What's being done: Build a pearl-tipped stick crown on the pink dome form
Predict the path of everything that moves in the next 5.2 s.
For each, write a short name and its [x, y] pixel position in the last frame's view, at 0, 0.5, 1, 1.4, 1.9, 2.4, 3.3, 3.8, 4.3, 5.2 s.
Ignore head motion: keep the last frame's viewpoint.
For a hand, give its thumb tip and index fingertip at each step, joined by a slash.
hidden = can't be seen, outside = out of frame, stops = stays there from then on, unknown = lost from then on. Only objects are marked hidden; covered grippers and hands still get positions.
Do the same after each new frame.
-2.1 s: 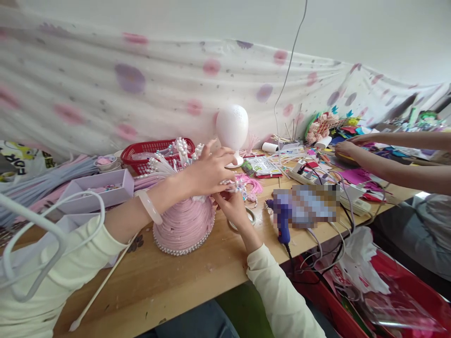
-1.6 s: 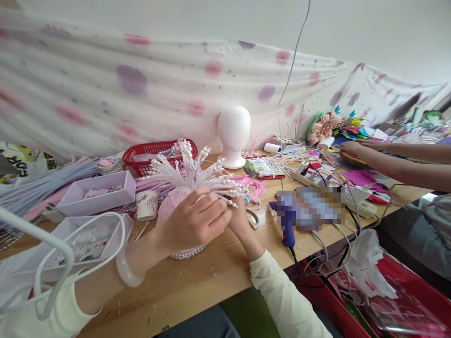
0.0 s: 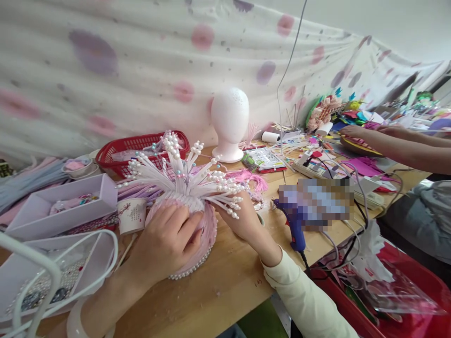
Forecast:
pink dome with pearl-tipped sticks: [183, 214] [181, 214] [177, 213] [176, 219] [177, 217] [176, 215] [179, 219] [178, 223] [178, 220] [175, 214]
left hand: [198, 227]/[201, 221] [200, 226]/[197, 223] [195, 223]/[195, 226] [192, 225]/[195, 227] [197, 225]/[195, 228] [204, 217]/[201, 215] [142, 284]/[163, 268] [160, 243]/[164, 226] [177, 209]/[178, 214] [191, 209]/[184, 195]
right hand: [207, 199]/[200, 203] [211, 202]/[205, 201] [209, 201]/[206, 203] [208, 200]/[203, 202] [209, 201]/[202, 204] [210, 201]/[205, 203] [210, 202]/[206, 202] [212, 202]/[207, 202] [212, 203]/[205, 201] [214, 208]/[203, 207]

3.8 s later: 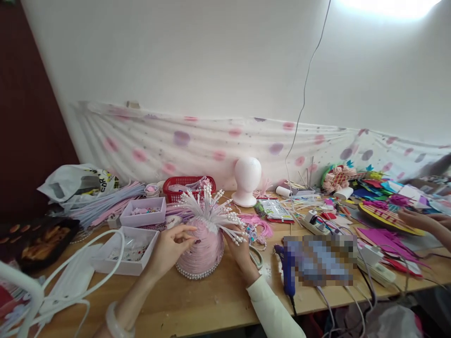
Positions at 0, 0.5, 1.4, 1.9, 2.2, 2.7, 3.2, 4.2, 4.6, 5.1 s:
left hand: [195, 237]/[196, 232] [204, 225]/[203, 229] [209, 230]/[208, 219] stops
right hand: [223, 229]/[220, 229] [223, 231]/[219, 228] [224, 235]/[217, 233] [229, 242]/[218, 233] unknown

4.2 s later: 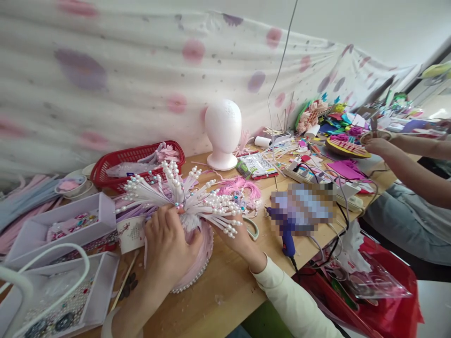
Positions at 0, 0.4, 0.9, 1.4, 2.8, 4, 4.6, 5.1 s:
right hand: [211, 220]/[203, 211] [214, 224]/[205, 210] [211, 220]/[206, 217] [208, 210]/[215, 223] [206, 212]/[207, 215] [204, 211]/[205, 220] [206, 212]/[206, 215] [203, 210]/[204, 213]

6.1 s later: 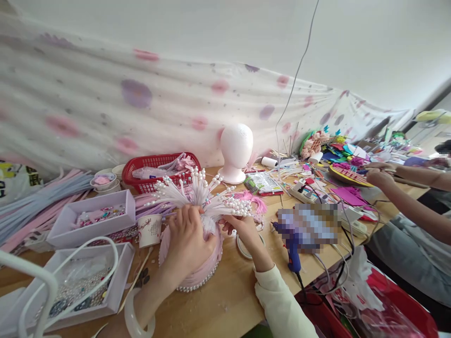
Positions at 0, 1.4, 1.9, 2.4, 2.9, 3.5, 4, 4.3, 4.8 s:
left hand: [204, 230]/[202, 218] [205, 226]/[203, 216] [206, 226]/[202, 217] [207, 226]/[203, 216] [206, 226]/[203, 216] [203, 230]/[204, 221] [211, 237]/[213, 236] [210, 242]/[215, 228] [211, 245]/[215, 229]

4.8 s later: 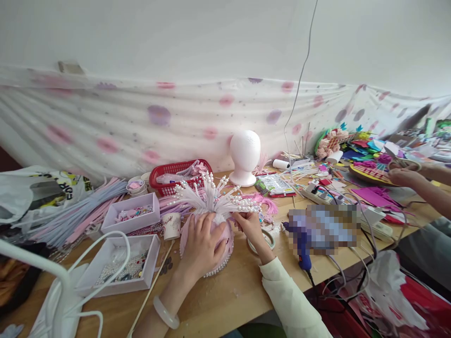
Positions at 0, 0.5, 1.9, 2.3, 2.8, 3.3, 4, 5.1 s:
right hand: [232, 212]/[236, 224] [231, 212]/[236, 224] [232, 212]/[237, 222] [231, 212]/[237, 222] [232, 213]/[238, 223] [230, 212]/[237, 222] [230, 213]/[237, 223] [228, 215]/[225, 211]

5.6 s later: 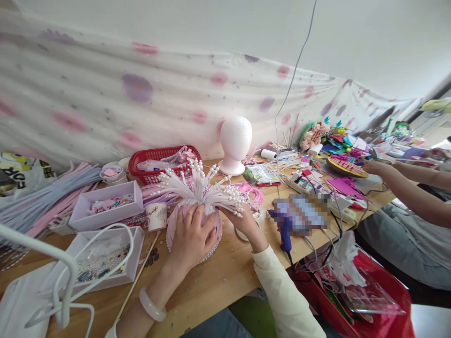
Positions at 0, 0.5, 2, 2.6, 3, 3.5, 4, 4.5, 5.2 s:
pink dome with pearl-tipped sticks: [195, 216] [195, 215] [195, 217] [196, 215] [196, 216] [195, 216] [205, 218] [206, 217] [197, 216]
left hand: [211, 227]/[215, 215] [211, 226]/[215, 215] [211, 226]/[214, 215] [211, 225]/[214, 215] [211, 226]/[213, 215] [210, 223]/[214, 216] [201, 210]/[203, 212] [213, 223]/[216, 216] [212, 221]/[212, 219]
right hand: [217, 206]/[212, 202] [217, 204]/[211, 201] [219, 200]/[220, 202] [216, 201]/[223, 210] [216, 201]/[219, 205] [227, 199]/[231, 206] [234, 208]/[232, 216] [245, 226]/[241, 229] [282, 236]/[289, 236]

